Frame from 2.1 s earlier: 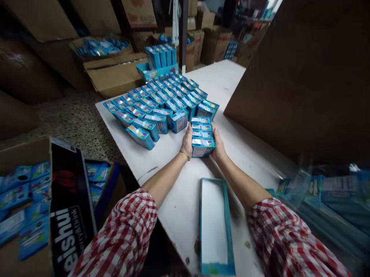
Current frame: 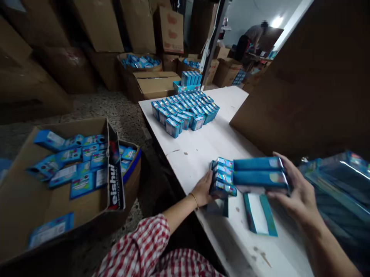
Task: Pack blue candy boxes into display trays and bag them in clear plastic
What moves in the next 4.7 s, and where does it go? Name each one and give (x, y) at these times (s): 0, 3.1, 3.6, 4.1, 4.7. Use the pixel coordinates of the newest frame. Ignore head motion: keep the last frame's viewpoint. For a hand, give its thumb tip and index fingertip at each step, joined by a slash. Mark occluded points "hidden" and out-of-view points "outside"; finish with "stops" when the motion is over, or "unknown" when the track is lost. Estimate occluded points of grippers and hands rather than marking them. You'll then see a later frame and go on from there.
pair of blue candy boxes: (260, 172) (225, 218) stops

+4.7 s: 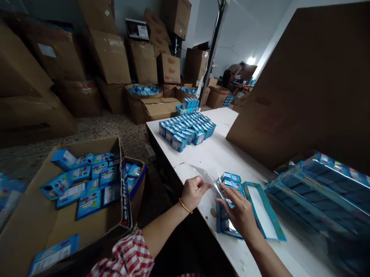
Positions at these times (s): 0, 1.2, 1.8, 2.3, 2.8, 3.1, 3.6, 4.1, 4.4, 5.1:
bunch of four blue candy boxes: (231, 189) (231, 189) (231, 189) (231, 189) (229, 205) (227, 209) (227, 207) stops
teal cardboard display tray: (220, 215) (220, 215) (220, 215) (220, 215) (216, 219) (213, 220) (214, 219) (217, 223) stops
clear plastic bag: (209, 178) (244, 138) (225, 154) (226, 163) (220, 175) (218, 170) (218, 171) (219, 168) (222, 169) (223, 174)
left hand: (215, 184)/(205, 191) (216, 144)/(208, 133) (218, 161)/(220, 165) (215, 171)/(217, 172) (211, 182)/(213, 186) (208, 187)/(205, 180) (208, 191)/(205, 178) (217, 180)/(217, 182) (219, 182)/(219, 185) (210, 191)/(210, 190)
right hand: (220, 198)/(218, 185) (260, 155)/(272, 146) (236, 166)/(235, 167) (234, 182)/(233, 181) (233, 189)/(230, 191) (232, 191)/(228, 191) (233, 197)/(231, 193) (232, 182)/(230, 186) (237, 188)/(234, 188) (235, 207)/(233, 203)

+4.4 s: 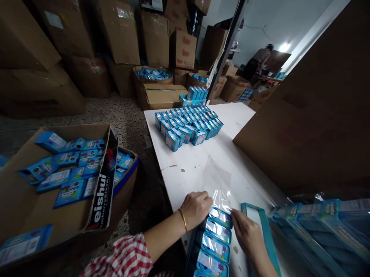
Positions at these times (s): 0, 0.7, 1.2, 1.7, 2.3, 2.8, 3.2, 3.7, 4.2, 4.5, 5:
bunch of four blue candy boxes: (216, 239) (216, 239) (216, 239) (216, 239) (216, 239) (216, 239) (216, 239) (216, 239) (213, 200) (215, 198) (211, 206)
pair of blue candy boxes: outside outside outside outside outside outside outside outside (211, 247) (213, 244) (190, 218)
teal cardboard display tray: (194, 250) (194, 250) (194, 250) (194, 250) (194, 250) (194, 250) (194, 250) (194, 250) (202, 251) (204, 252) (208, 242)
teal cardboard display tray: (259, 231) (259, 231) (259, 231) (259, 231) (259, 231) (259, 231) (259, 231) (259, 231) (259, 231) (259, 231) (257, 243)
clear plastic bag: (217, 185) (216, 187) (215, 192) (210, 212) (204, 208) (206, 199) (202, 199) (204, 194) (202, 199) (201, 197) (193, 196)
left hand: (209, 203)/(208, 207) (196, 209)/(197, 208) (195, 216)/(194, 219) (188, 233)/(185, 237) (184, 243)/(181, 250) (191, 237)/(187, 236) (181, 236)/(178, 245) (182, 237)/(178, 248) (193, 262)/(196, 250) (193, 248)/(192, 241) (179, 202)/(179, 201)
right hand: (231, 216)/(227, 212) (225, 235)/(223, 229) (223, 243)/(221, 241) (220, 271)/(218, 275) (220, 274)/outside (223, 272)/(223, 276) outside/(182, 273) (190, 256)/(186, 246) (224, 183)/(227, 178) (231, 182)/(233, 187) (276, 271)/(278, 261)

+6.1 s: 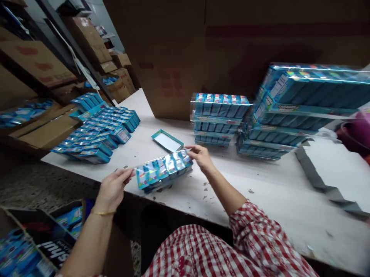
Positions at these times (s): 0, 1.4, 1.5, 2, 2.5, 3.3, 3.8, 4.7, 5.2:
bunch of four blue candy boxes: (175, 165) (222, 149) stops
pair of blue candy boxes: (148, 176) (201, 146) stops
teal cardboard display tray: (168, 181) (215, 157) stops
teal cardboard display tray: (168, 141) (168, 141) (168, 141) (165, 144) (146, 168) stops
clear plastic bag: (165, 169) (215, 150) stops
bunch of four blue candy boxes: hidden hidden hidden hidden (88, 150) (99, 155) (97, 159) (141, 152) (142, 155)
left hand: (136, 171)/(135, 171) (198, 130)/(197, 125) (198, 130)/(197, 125) (171, 153)/(171, 155) (98, 165)/(94, 160) (105, 162)/(84, 155) (104, 169)/(83, 158) (154, 163)/(133, 151) (154, 166)/(131, 154)
right hand: (187, 153)/(185, 149) (236, 133)/(234, 132) (237, 133)/(235, 132) (187, 153)/(182, 151) (99, 150)/(104, 137) (94, 146)/(90, 143) (100, 148)/(99, 149) (143, 139)/(142, 140) (132, 148)/(128, 144)

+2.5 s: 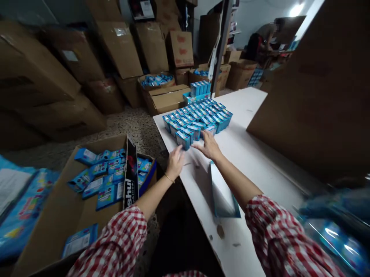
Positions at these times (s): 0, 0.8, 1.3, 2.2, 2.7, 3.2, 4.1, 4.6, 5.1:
bunch of four blue candy boxes: (187, 136) (187, 142) (187, 148) (230, 174) (228, 177) (228, 172) stops
blue candy box: hidden hidden hidden hidden hidden (219, 125) (258, 147) (229, 198) (237, 200)
blue candy box: hidden hidden (210, 132) (210, 132) (210, 132) (210, 132) (208, 131) (192, 186) (240, 214)
left hand: (186, 155)/(184, 147) (189, 152)/(178, 135) (188, 162)/(178, 139) (234, 196)/(220, 164) (230, 198)/(215, 164) (206, 155)/(199, 144) (206, 132)/(208, 127) (190, 192)/(187, 177) (241, 224)/(239, 207)
right hand: (195, 142)/(202, 131) (187, 131)/(186, 126) (195, 140)/(191, 137) (244, 163)/(232, 156) (222, 161)/(218, 152) (216, 137)/(219, 124) (268, 157)/(266, 141) (231, 203)/(224, 189) (282, 254)/(273, 243)

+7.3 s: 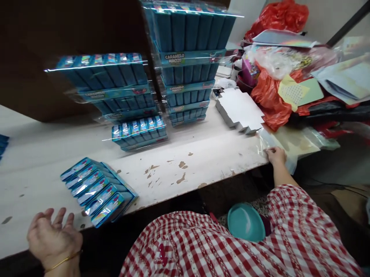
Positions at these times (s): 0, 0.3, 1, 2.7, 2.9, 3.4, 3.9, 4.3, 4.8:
clear plastic bag: (267, 141) (237, 150) (16, 220) (68, 156) (66, 154) (78, 168) (62, 170) (57, 168) (56, 161)
left hand: (54, 213)/(47, 206) (31, 228)/(49, 217) outside/(3, 231) (58, 178)/(66, 176) (68, 178)/(73, 176) (74, 197)/(72, 194) (57, 193)/(64, 192) (50, 194)/(52, 197) (43, 199)/(45, 200)

